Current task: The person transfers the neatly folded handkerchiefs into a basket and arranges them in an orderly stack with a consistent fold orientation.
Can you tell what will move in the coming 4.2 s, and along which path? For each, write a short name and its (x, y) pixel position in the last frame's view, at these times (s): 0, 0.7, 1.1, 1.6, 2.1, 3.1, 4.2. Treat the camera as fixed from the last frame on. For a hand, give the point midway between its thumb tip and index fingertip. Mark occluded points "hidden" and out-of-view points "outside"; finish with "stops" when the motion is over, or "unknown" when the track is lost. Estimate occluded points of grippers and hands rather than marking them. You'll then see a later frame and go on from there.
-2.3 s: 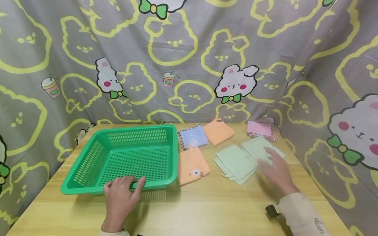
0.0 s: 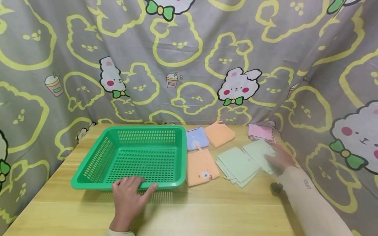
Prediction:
folded light green handkerchief: (262, 155) (263, 157) (265, 159) (266, 160) (268, 158) (272, 166) (270, 166)
right hand: (269, 149) (276, 148) (275, 151) (276, 153) (277, 148) (275, 150) (279, 154)

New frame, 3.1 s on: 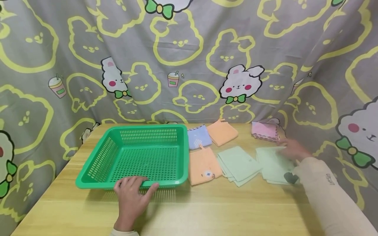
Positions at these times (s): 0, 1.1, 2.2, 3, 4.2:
folded light green handkerchief: (275, 165) (274, 165) (274, 160) (274, 150) (266, 143)
right hand: (278, 149) (283, 152) (283, 151) (284, 138) (275, 132)

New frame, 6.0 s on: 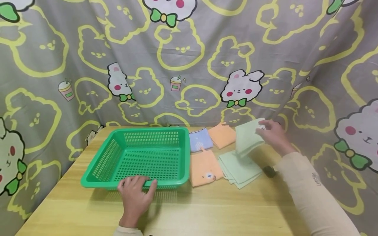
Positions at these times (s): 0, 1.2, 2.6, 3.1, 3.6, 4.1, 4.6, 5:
folded light green handkerchief: (249, 136) (239, 134) (227, 133) (224, 132) (219, 132) (216, 131) (211, 130) (206, 131)
right hand: (259, 125) (248, 124) (237, 123) (233, 122) (228, 121) (225, 121) (220, 120) (215, 120)

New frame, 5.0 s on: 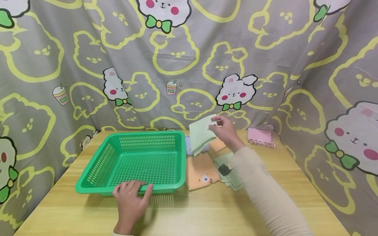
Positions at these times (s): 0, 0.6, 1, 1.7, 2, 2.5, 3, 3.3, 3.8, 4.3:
folded light green handkerchief: (201, 134) (196, 134) (192, 134) (181, 137) (179, 140) (174, 143) (169, 144) (165, 145) (165, 146) (165, 150)
right hand: (210, 123) (204, 123) (200, 123) (189, 127) (186, 129) (181, 131) (176, 134) (173, 134) (171, 137) (170, 139)

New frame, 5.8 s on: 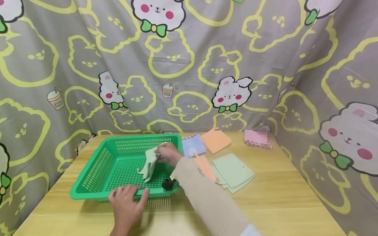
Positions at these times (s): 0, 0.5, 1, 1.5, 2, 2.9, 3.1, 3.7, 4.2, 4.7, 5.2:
right hand: (153, 151) (156, 154) (155, 154) (154, 153) (155, 150) (154, 151) (154, 151) (155, 150) (156, 150) (156, 148) (163, 140)

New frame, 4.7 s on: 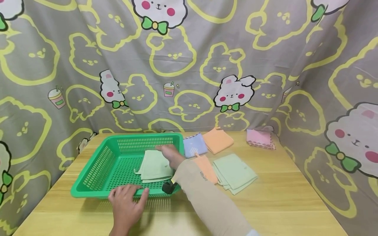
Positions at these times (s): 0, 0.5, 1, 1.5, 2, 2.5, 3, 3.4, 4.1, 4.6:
right hand: (156, 148) (163, 140) (178, 131) (206, 127) (228, 132) (242, 142) (245, 153) (244, 154) (238, 157) (238, 157)

